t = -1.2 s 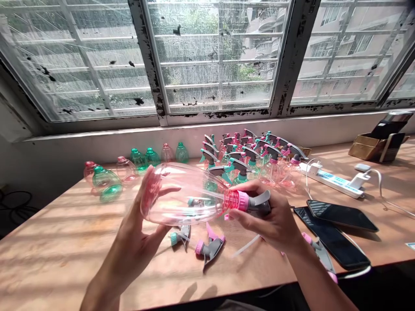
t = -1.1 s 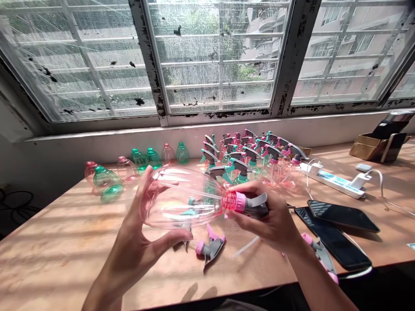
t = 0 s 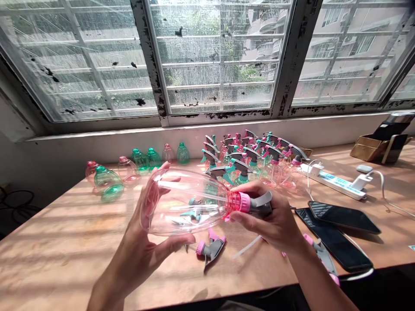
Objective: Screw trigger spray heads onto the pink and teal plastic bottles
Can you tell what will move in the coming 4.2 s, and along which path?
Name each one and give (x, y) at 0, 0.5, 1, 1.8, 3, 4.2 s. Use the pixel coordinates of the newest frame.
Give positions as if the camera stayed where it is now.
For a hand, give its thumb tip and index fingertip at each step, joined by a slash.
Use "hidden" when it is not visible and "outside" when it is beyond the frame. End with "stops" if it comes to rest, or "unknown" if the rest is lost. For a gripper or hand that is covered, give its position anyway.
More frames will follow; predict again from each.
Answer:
clear pink plastic bottle: (187, 202) (192, 197) (188, 197) (192, 191) (193, 187) (189, 192)
left hand: (191, 226)/(159, 172) (192, 221)/(163, 171) (193, 223)/(158, 172) (184, 216)/(164, 190) (183, 212)/(165, 184) (189, 217)/(163, 186)

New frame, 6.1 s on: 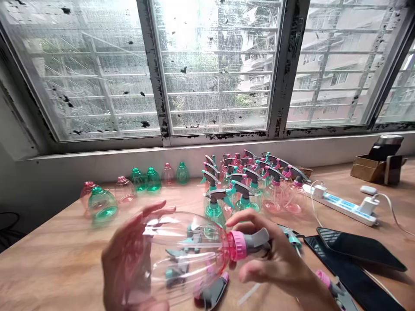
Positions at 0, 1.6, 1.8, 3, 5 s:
clear pink plastic bottle: (176, 259) hidden hidden (262, 219) (256, 228)
pink and grey spray head: (252, 243) hidden hidden (272, 192) (271, 202)
clear teal plastic bottle: (102, 205) (102, 205) (102, 205) (102, 205) (136, 246)
left hand: (164, 305)/(140, 217) (326, 295)/(300, 251) (328, 267)/(298, 237) (237, 252)/(226, 255) (149, 238)/(133, 230)

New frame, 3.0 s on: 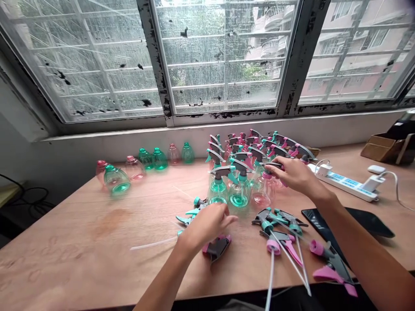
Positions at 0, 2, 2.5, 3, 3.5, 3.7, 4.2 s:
clear teal plastic bottle: (117, 181) (148, 213) (155, 209) (231, 255) (190, 237) (192, 240) (200, 239)
teal and grey spray head: (266, 220) (266, 220) (266, 220) (265, 217) (274, 212) (274, 192) (255, 178)
left hand: (237, 219)/(228, 222) (159, 207)/(144, 201) (179, 235)/(139, 178) (248, 306)/(239, 221) (213, 275)/(200, 198) (212, 282)/(203, 205) (211, 271)/(211, 212)

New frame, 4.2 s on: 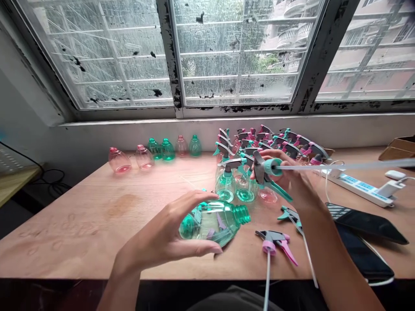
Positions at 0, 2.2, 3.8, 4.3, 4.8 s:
clear teal plastic bottle: (211, 224) (211, 224) (211, 224) (215, 216) (215, 205)
teal and grey spray head: (267, 171) (221, 210) (338, 186) (321, 170) (275, 186)
right hand: (279, 164)/(260, 158) (226, 204)/(207, 199) (369, 176)/(328, 168) (301, 183)/(333, 147) (251, 201)/(274, 179)

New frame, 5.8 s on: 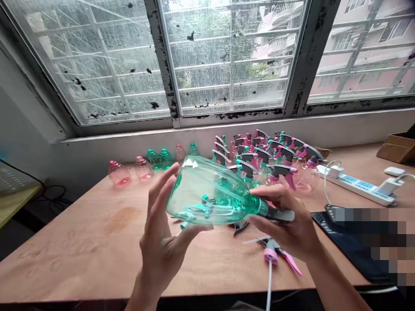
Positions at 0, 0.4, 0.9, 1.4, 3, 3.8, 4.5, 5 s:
clear teal plastic bottle: (211, 193) (207, 199) (205, 202) (204, 204) (204, 200) (207, 201) (200, 206) (200, 210)
teal and grey spray head: (275, 212) (271, 211) (268, 215) (268, 200) (268, 207) (276, 207) (272, 212) (270, 211)
left hand: (211, 223)/(172, 179) (211, 226)/(178, 170) (213, 236)/(174, 166) (209, 222)/(173, 165) (206, 223)/(184, 171) (205, 219)/(172, 170) (203, 227)/(170, 171) (203, 233)/(169, 172)
right hand: (243, 216)/(248, 197) (242, 219)/(249, 201) (240, 226)/(246, 211) (240, 210)/(243, 193) (240, 221)/(244, 202) (246, 218)/(250, 201) (240, 226)/(244, 207) (240, 226)/(244, 208)

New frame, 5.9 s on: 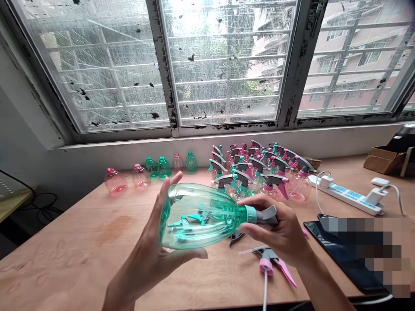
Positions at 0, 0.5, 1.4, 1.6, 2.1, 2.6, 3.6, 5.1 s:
left hand: (205, 246)/(171, 179) (199, 239)/(166, 180) (190, 235)/(166, 185) (197, 242)/(169, 183) (197, 244)/(168, 182) (198, 239)/(170, 179) (182, 228)/(164, 184) (193, 231)/(168, 180)

